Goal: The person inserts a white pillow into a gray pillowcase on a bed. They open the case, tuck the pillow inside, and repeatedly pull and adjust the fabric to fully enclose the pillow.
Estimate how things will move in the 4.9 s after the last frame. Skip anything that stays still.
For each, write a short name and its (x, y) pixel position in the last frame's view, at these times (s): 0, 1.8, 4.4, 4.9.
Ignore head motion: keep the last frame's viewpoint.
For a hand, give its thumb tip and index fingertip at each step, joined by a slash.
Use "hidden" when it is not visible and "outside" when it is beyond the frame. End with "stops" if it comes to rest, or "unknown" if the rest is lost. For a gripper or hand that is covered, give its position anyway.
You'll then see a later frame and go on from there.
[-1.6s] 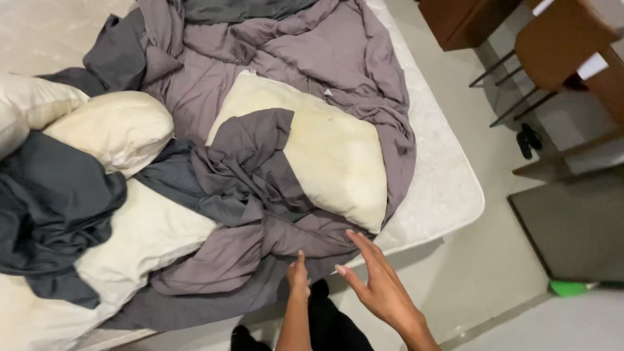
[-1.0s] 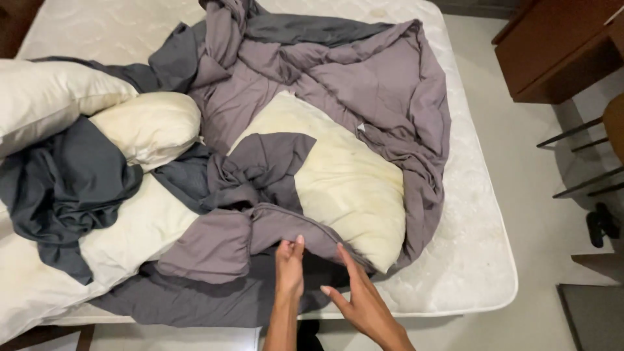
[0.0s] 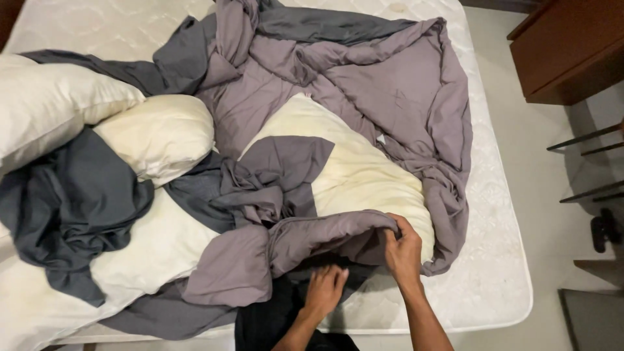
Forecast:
yellowed white pillow: (341, 180) (322, 52) (303, 108) (317, 127)
gray pillowcase: (273, 175) (261, 24) (261, 72) (261, 72)
mauve and gray comforter: (356, 112) (387, 10) (357, 54) (357, 54)
left hand: (341, 266)/(336, 266) outside unknown
right hand: (385, 226)/(386, 215) (385, 125)/(383, 126) (337, 188)/(337, 189) (352, 199)/(344, 190)

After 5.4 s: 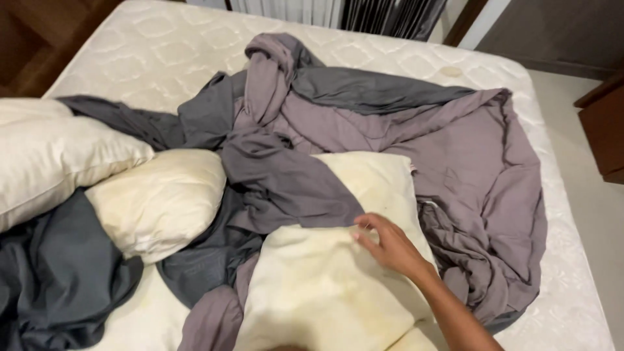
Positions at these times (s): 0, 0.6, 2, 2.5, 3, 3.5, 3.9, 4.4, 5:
yellowed white pillow: (336, 268) (327, 236) stops
gray pillowcase: (283, 185) (292, 164) (330, 153) (333, 148) (319, 146) (321, 157) (315, 155) (337, 94) (291, 129)
left hand: (288, 345)/(286, 333) (342, 177)/(341, 178) (285, 188)/(278, 188) (307, 209)/(293, 206) (283, 174)/(272, 163) (299, 177)/(297, 179) (365, 189)/(363, 189) (257, 162)/(242, 166) (264, 159)/(244, 158)
right hand: (353, 237)/(355, 224) (374, 215)/(382, 200) (376, 195)/(379, 193) (356, 207)/(356, 200) (372, 199)/(371, 194) (338, 214)/(342, 213) (345, 205)/(359, 188) (370, 130)/(370, 117) (361, 142)/(350, 126)

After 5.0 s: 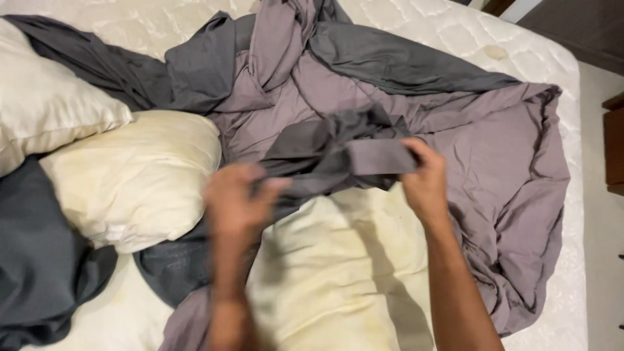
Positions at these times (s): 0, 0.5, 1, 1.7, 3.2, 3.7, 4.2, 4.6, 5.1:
gray pillowcase: (331, 161) (321, 151) (344, 191) (343, 207) (341, 205) (321, 214) (326, 212) (340, 193) (405, 172)
left hand: (285, 183)/(258, 177) (257, 102)/(275, 65) (281, 201)/(280, 188) (259, 147)/(270, 161) (248, 177)/(250, 178) (236, 182)/(226, 166) (292, 226)/(274, 198) (262, 174)/(258, 165) (378, 139)/(396, 96)
right hand: (403, 166)/(394, 146) (398, 174)/(396, 150) (448, 183)/(444, 165) (465, 200)/(445, 205) (473, 194)/(460, 198) (427, 244)/(422, 222) (418, 228)/(426, 199) (449, 210)/(447, 208) (457, 116)/(453, 104)

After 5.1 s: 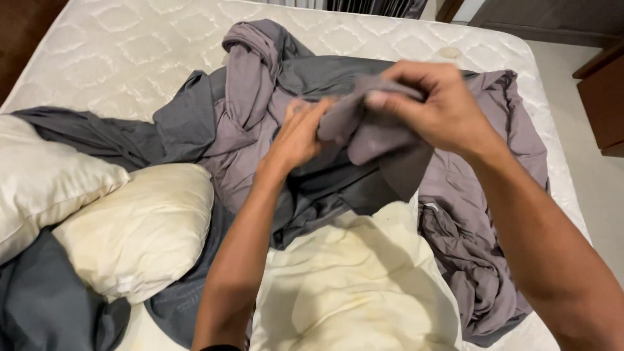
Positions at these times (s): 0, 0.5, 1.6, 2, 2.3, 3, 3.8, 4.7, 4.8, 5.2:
yellowed white pillow: (351, 278) (351, 278) (351, 278) (351, 278) (351, 278) (351, 278) (365, 228) (362, 235) (363, 238) (364, 239)
gray pillowcase: (356, 161) (312, 169) (343, 94) (342, 68) (323, 70) (325, 98) (337, 113) (347, 121) (348, 129) (346, 119)
left hand: (333, 140)/(336, 99) (253, 155)/(253, 139) (273, 147)/(267, 146) (263, 93)/(260, 79) (256, 127)/(249, 119) (252, 197)/(248, 187) (343, 193)/(346, 190) (314, 196)/(314, 197) (318, 193)/(316, 194) (345, 174)/(333, 152)
right hand: (373, 103)/(371, 93) (410, 160)/(409, 162) (417, 107)/(394, 128) (441, 44)/(423, 39) (396, 91)/(385, 89) (398, 135)/(391, 127) (408, 123)/(399, 111) (453, 202)/(450, 201) (437, 227)/(429, 226) (422, 199)/(423, 203)

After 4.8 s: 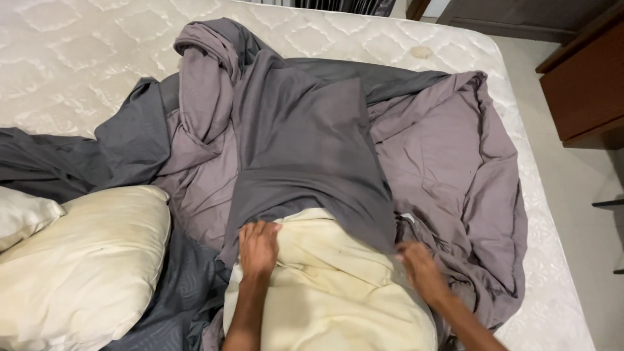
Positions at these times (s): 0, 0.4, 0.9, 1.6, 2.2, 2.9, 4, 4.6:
yellowed white pillow: (327, 273) (328, 274) (329, 273) (322, 275) (320, 270) (307, 263) (308, 302) (313, 299)
gray pillowcase: (307, 151) (307, 137) (308, 134) (297, 138) (294, 140) (286, 140) (288, 178) (305, 182)
left hand: (276, 226)/(274, 226) (305, 203)/(290, 180) (311, 196)/(311, 199) (347, 166)/(353, 159) (349, 195)/(352, 190) (349, 215)/(359, 209) (276, 257)/(278, 248) (249, 265)/(243, 257)
right hand: (405, 253)/(398, 251) (390, 223)/(391, 226) (365, 217)/(360, 213) (327, 215)/(326, 199) (326, 214)/(329, 195) (331, 232)/(331, 222) (356, 256)/(367, 237) (360, 280)/(374, 269)

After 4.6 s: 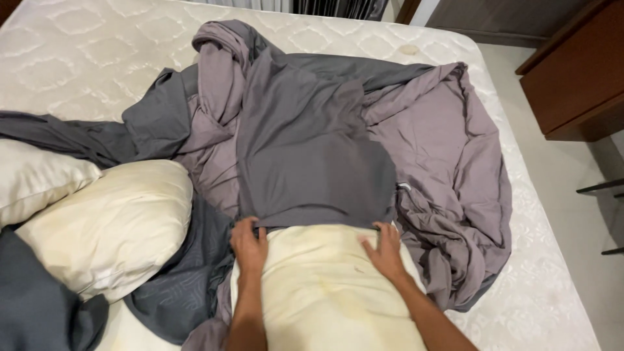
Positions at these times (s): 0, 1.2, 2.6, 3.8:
yellowed white pillow: (322, 258) (319, 271) (326, 243) (321, 249)
gray pillowcase: (312, 151) (307, 164) (318, 165) (312, 181)
left hand: (264, 228)/(258, 221) (290, 233)/(288, 226) (343, 248)/(354, 233) (336, 264)/(342, 250)
right hand: (364, 233)/(376, 226) (364, 259)/(361, 241) (393, 187)/(398, 190) (392, 211)/(397, 206)

